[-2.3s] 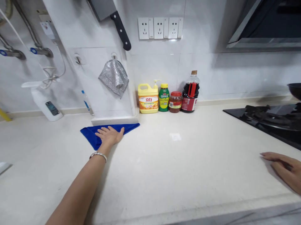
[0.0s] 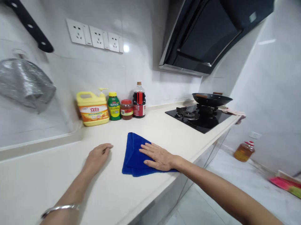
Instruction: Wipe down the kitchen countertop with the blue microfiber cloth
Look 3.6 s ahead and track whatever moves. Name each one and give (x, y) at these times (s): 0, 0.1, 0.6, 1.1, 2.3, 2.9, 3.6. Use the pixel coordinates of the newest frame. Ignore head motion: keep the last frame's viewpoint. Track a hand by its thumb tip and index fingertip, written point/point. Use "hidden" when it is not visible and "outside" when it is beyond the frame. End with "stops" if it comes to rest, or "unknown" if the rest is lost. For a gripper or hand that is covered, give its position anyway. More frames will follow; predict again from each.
blue microfiber cloth: (142, 156) (150, 151) (179, 132) (176, 124) (132, 140) (118, 178) (96, 211)
left hand: (108, 149)/(113, 147) (108, 148)/(112, 147) (114, 150)/(115, 146) (111, 151)/(114, 145) (115, 144)/(115, 140) (78, 167)/(82, 160) (61, 168)/(70, 165)
right hand: (145, 163)/(140, 150) (153, 158)/(147, 146) (181, 134)/(177, 128) (177, 126)/(175, 122) (130, 144)/(132, 135) (122, 191)/(115, 171) (110, 222)/(93, 199)

